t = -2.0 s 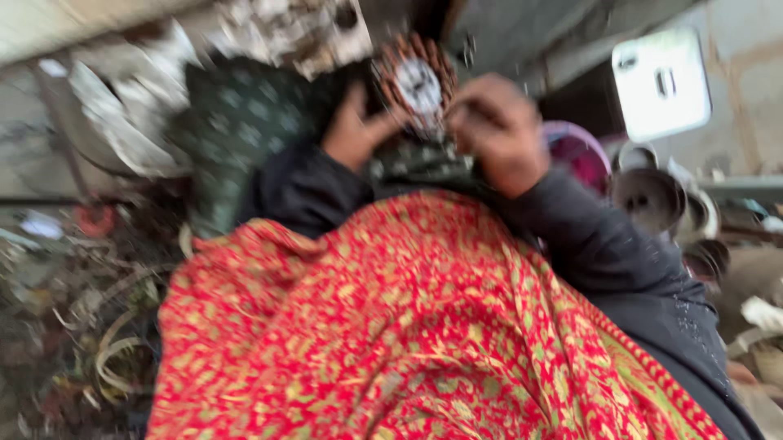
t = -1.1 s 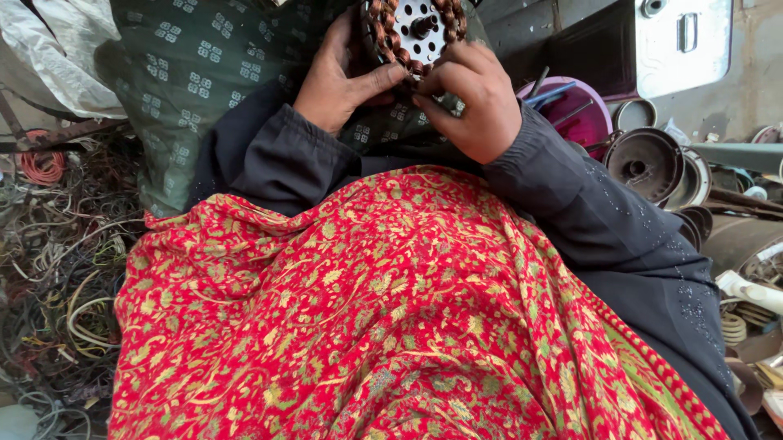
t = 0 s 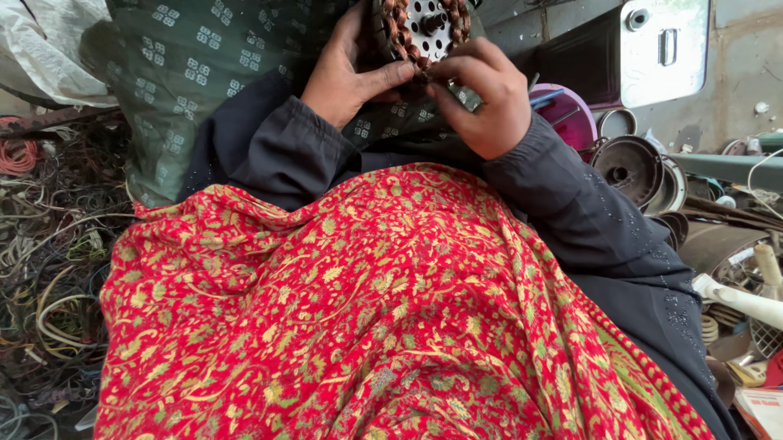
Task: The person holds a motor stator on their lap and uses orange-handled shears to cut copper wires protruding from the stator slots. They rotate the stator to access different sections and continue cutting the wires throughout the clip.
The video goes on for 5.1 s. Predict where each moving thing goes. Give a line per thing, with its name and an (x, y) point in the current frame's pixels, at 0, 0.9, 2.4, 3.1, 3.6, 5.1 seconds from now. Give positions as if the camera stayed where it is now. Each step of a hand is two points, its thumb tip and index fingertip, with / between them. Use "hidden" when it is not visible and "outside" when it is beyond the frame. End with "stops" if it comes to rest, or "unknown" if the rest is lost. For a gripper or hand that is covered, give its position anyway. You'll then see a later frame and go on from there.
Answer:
left hand: (407, 71)/outside (409, 76)/outside (415, 99)/outside (404, 72)/outside (414, 85)/outside (409, 70)/outside
right hand: (435, 89)/(437, 70) (439, 76)/(439, 66) (446, 97)/(446, 73) (443, 92)/(443, 66) (441, 102)/(449, 89) unknown

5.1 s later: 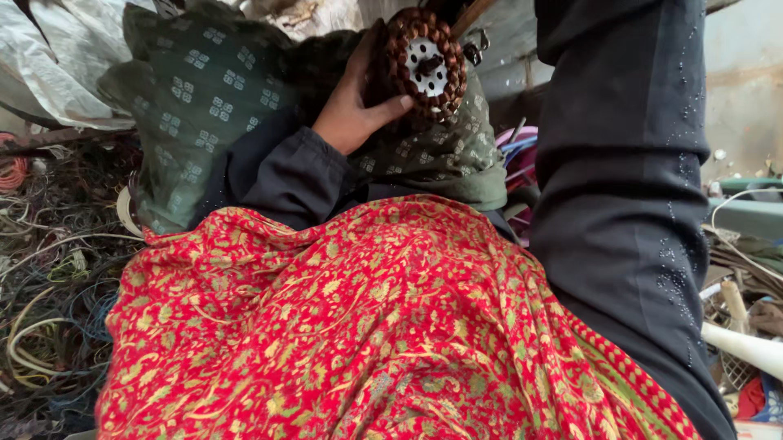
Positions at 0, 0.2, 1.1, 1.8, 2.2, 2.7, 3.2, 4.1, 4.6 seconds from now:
orange-handled shears: hidden hidden (512, 88) (477, 123) (482, 126) (513, 119) (486, 148) (494, 166) (491, 178)
left hand: (408, 107)/(376, 28) (416, 121)/(373, 33) (397, 117)/(370, 37) (338, 52)/(383, 45) (341, 52)/(388, 45) (385, 70)/(383, 49) (388, 77)/(397, 72) (378, 70)/(389, 61) (379, 67)/(387, 60)

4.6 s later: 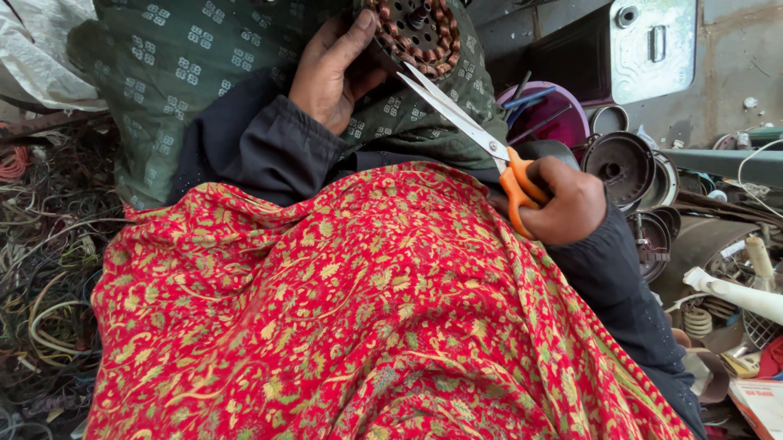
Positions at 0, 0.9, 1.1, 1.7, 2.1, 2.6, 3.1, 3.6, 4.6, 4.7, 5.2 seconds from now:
copper-wound motor stator: (411, 24) (409, 25) (416, 25) (409, 23) (414, 27) (416, 31) (422, 31) (416, 36) (410, 34) (412, 33) (417, 49)
left hand: (360, 20)/(371, 10) (390, 70)/outside (393, 76)/outside (391, 57)/outside (398, 65)/outside (399, 69)/outside (405, 66)/outside (400, 68)/outside (381, 60)/outside (381, 55)/outside (386, 48)/(390, 13)
right hand: (496, 201)/(529, 175) (512, 77)/(524, 57) (531, 28)/(541, 9) (425, 99)/(424, 75) (414, 93)/(420, 70) (440, 108)/(441, 95) (447, 90)/(442, 76) (454, 138)/(452, 129) (466, 69)/(470, 54) (460, 74)/(464, 61) (460, 34)/(455, 11)

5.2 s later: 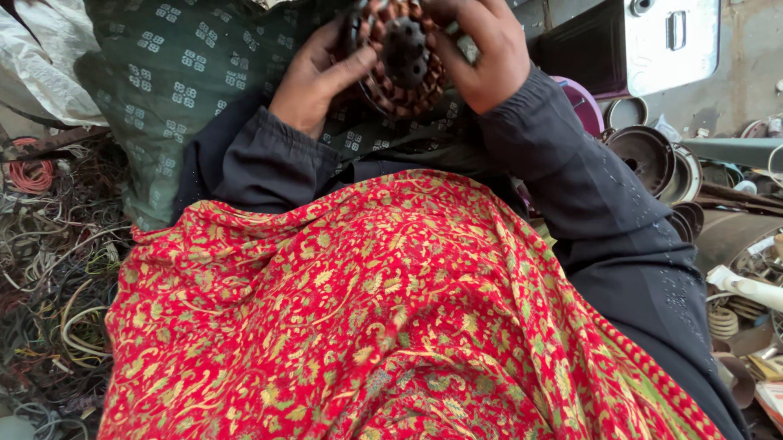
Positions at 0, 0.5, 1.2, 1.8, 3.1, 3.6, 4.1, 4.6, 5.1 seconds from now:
copper-wound motor stator: (401, 55) (408, 59) (413, 46) (402, 50) (441, 97) (477, 98) (442, 109) (413, 89) (379, 83)
left hand: (369, 57)/(374, 19) (366, 55)/(380, 17) (372, 61)/(379, 15) (350, 41)/(363, 8) (386, 155)/(449, 145) (444, 165)/(490, 145) (420, 145)/(455, 118) (364, 127)/(386, 77) (373, 147)/(336, 35)
right hand: (443, 37)/(434, 14) (427, 22)/(426, 3) (409, 130)/(419, 115) (466, 80)/(462, 42) (469, 80)/(505, 54) (488, 90)/(537, 62) (467, 131)/(457, 96) (468, 155)/(419, 109) (422, 158)/(395, 82)

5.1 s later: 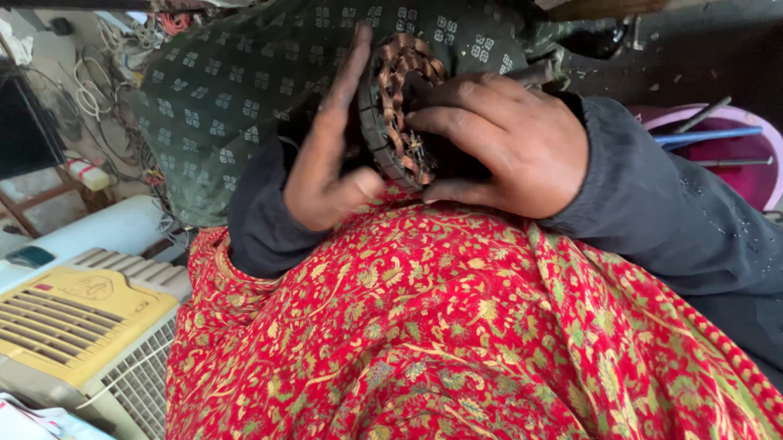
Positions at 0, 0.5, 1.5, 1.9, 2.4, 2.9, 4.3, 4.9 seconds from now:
copper-wound motor stator: (401, 110) (386, 114) (389, 108) (391, 122) (395, 81) (384, 77) (398, 69) (409, 78)
left hand: (384, 179)/(358, 51) (399, 187)/(344, 64) (395, 188)/(371, 63) (407, 175)/(385, 47) (407, 143)/(357, 21) (407, 133)/(356, 22) (414, 131)/(369, 18) (422, 140)/(382, 23)
right hand: (440, 196)/(415, 116) (443, 137)/(409, 95) (435, 156)/(409, 125) (421, 141)/(415, 117) (441, 108)/(431, 84) (419, 96)/(407, 64) (421, 104)/(420, 93) (430, 119)/(438, 108)

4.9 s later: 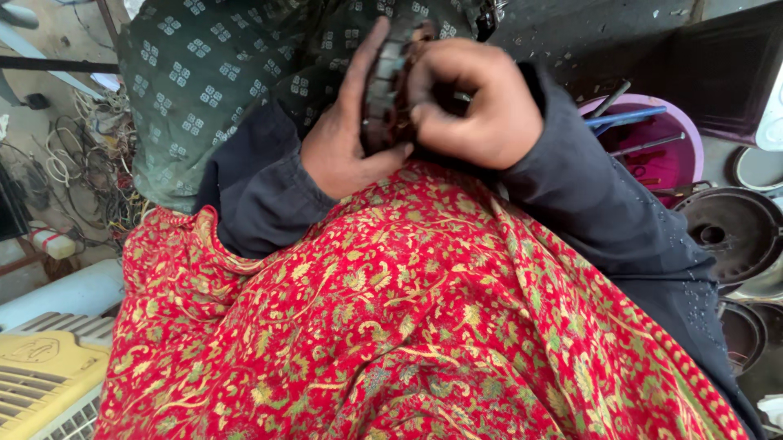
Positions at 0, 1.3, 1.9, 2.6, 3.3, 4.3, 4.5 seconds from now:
copper-wound motor stator: (394, 86) (379, 72) (370, 72) (388, 70) (390, 66) (387, 61) (403, 53)
left hand: (406, 147)/(369, 32) (398, 132)/(347, 26) (397, 138)/(333, 27) (400, 142)/(360, 40) (387, 108)/(364, 40) (405, 144)/(356, 41) (403, 135)/(369, 35)
right hand: (416, 118)/(423, 107) (397, 84)/(394, 66) (381, 92)/(388, 75) (379, 112)/(381, 85) (497, 32)/(523, 18) (385, 132)/(365, 107) (399, 91)/(395, 79)

